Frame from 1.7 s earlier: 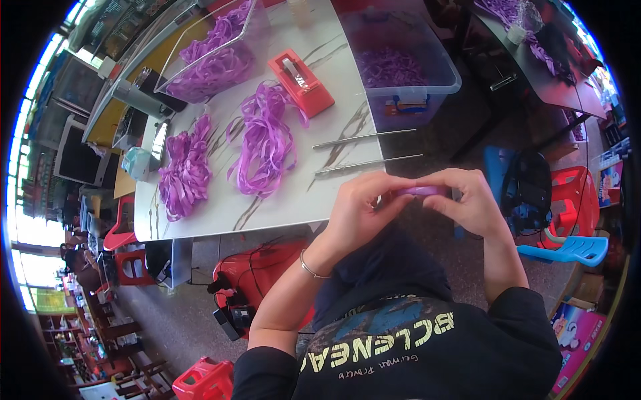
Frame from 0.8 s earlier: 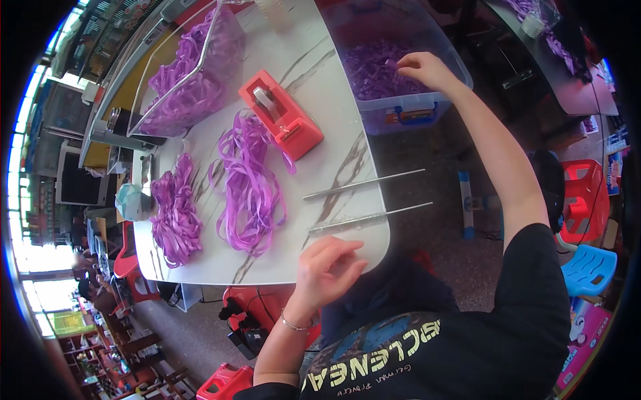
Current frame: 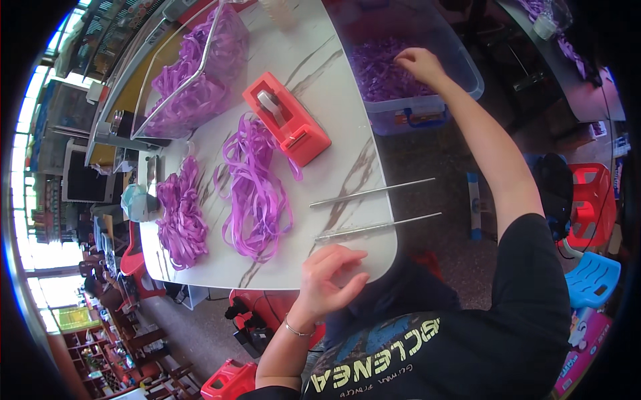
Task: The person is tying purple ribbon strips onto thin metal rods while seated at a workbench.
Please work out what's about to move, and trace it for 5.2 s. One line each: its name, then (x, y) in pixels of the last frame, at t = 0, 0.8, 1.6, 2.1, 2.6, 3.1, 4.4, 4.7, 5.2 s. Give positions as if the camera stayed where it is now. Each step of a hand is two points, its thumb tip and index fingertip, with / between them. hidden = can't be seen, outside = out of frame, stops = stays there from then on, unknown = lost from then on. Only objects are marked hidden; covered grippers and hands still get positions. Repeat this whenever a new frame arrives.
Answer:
purple ribbon strip: hidden hidden hidden hidden (116, 273) (376, 356) (412, 279) (413, 281) (411, 276)
left hand: (365, 275)/(364, 255) (443, 316)/(444, 314) (311, 265)/(309, 256) (227, 161)/(231, 160) (39, 266)/(40, 236) (342, 335)/(343, 327) (398, 312)/(413, 287) (391, 284)/(405, 274) (392, 284)/(404, 269)
right hand: (399, 65)/(400, 61) (289, 366)/(278, 347) (347, 266)/(347, 270) (348, 270)/(347, 268) (338, 380)/(311, 367) unknown

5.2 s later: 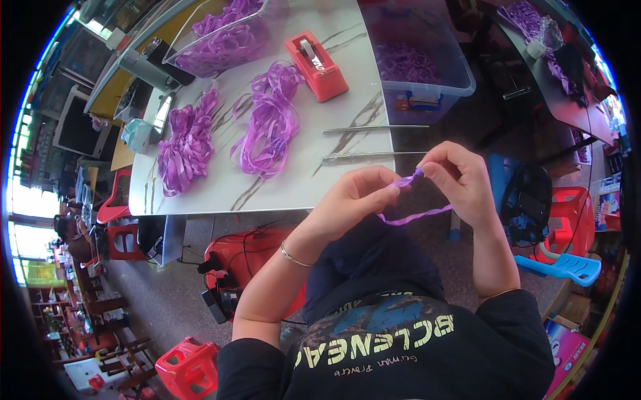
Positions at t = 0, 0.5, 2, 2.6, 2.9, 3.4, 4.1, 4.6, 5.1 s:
purple ribbon strip: (411, 188) (419, 185) (408, 185) (431, 195) (406, 215) (417, 199) (440, 154) (411, 142) (411, 152)
left hand: (395, 193)/(403, 186) (411, 183)/(416, 189) (360, 142)/(369, 150) (365, 199)/(366, 208) (391, 202)/(388, 211) (409, 197)/(404, 201) (399, 113)/(401, 116) (405, 120)/(402, 119) (410, 126)/(400, 125)
right hand: (426, 165)/(427, 167) (423, 167)/(426, 168) (432, 247)/(430, 244) (483, 191)/(487, 172) (447, 196)/(441, 196) (426, 201)/(419, 211) (441, 145)/(435, 152) (415, 143)/(410, 146) (413, 140)/(407, 145)

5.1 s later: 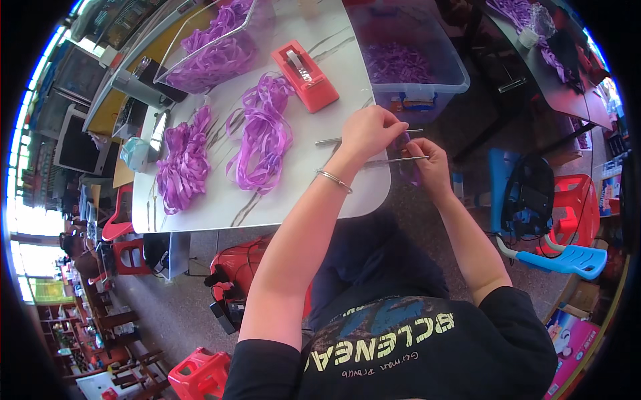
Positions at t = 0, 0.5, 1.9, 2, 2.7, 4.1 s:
purple ribbon strip: (408, 156) (408, 151) (417, 224) (418, 225) (395, 95) (404, 131)
left hand: (405, 129)/(394, 129) (402, 129)/(396, 131) (403, 123)/(395, 123) (402, 124)/(394, 124) (393, 135)/(391, 132) (390, 134)/(391, 128)
right hand: (409, 144)/(403, 148) (410, 170)/(405, 170) (420, 315)/(413, 304) (426, 320)/(418, 306) (384, 27)/(374, 33) (400, 97)/(391, 103)

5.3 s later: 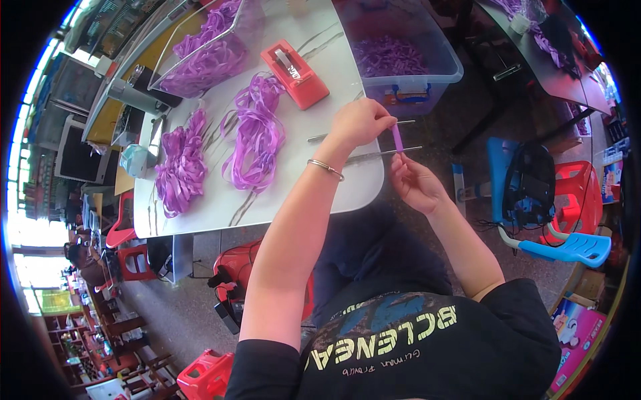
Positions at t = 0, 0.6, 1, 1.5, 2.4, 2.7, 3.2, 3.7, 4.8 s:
purple ribbon strip: (398, 138) (399, 138) (400, 137) (402, 138) (403, 143) (403, 142) (405, 154) (405, 148) (403, 143)
left hand: (392, 124)/(387, 126) (391, 116)/(387, 115) (382, 154)/(399, 163) (394, 166)/(408, 159) (399, 173)/(401, 164) (398, 173)/(401, 163) (398, 173)/(403, 161) (397, 175)/(404, 160) (395, 176)/(410, 155)
right hand: (405, 153)/(396, 155) (403, 155)/(397, 162) (406, 156)/(401, 164) (408, 156)/(400, 160) (302, 65)/(309, 73) (296, 62)/(302, 69) (311, 90)/(317, 94) (330, 87)/(339, 85) (405, 138)/(417, 132)

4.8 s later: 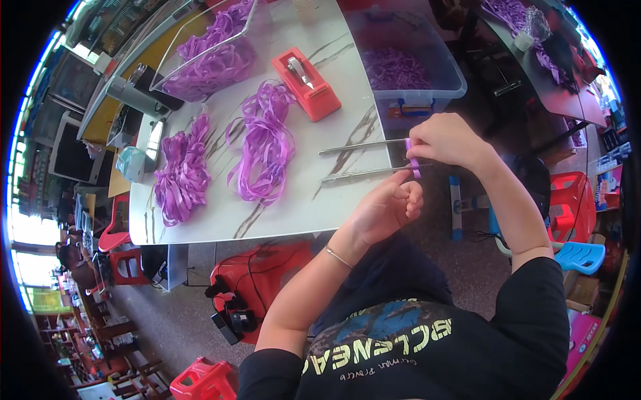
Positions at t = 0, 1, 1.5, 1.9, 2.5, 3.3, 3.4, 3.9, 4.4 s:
right hand: (414, 154)/(425, 148) (408, 157)/(395, 158) (409, 151)/(403, 159) (422, 142)/(416, 156) (405, 160)/(404, 167) (418, 152)/(423, 161) (411, 157)/(423, 162) (413, 155)/(412, 160) (414, 144)/(397, 152)

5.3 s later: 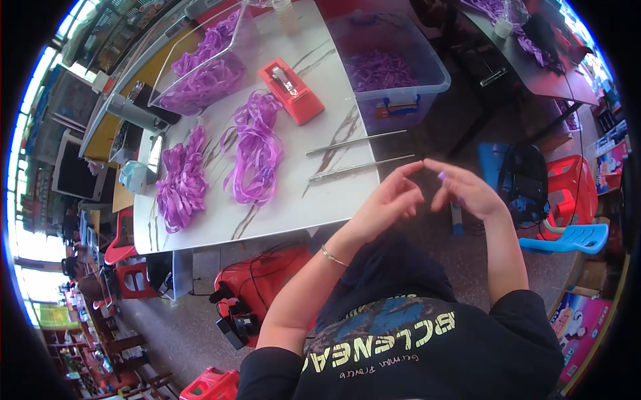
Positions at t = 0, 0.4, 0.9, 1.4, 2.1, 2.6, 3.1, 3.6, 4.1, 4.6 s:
purple ribbon strip: (448, 184) (414, 207) (395, 69) hidden hidden hidden hidden hidden hidden hidden
purple ribbon strip: hidden hidden hidden hidden hidden hidden hidden hidden (194, 99) (390, 218)
left hand: (415, 192)/(421, 170) (409, 214)/(413, 203) (381, 203)/(381, 192) (380, 214)/(384, 201) (385, 207)/(385, 198) (311, 177)/(309, 177) (274, 171)/(269, 162) (273, 172)/(276, 159) (161, 66)/(165, 50) (404, 208)/(394, 154)
right hand: (446, 174)/(431, 161) (419, 211)/(405, 206) (403, 74)/(401, 70) (373, 90)/(371, 86) (402, 68)/(403, 72) (350, 210)/(351, 204) (347, 215)/(348, 210) unknown

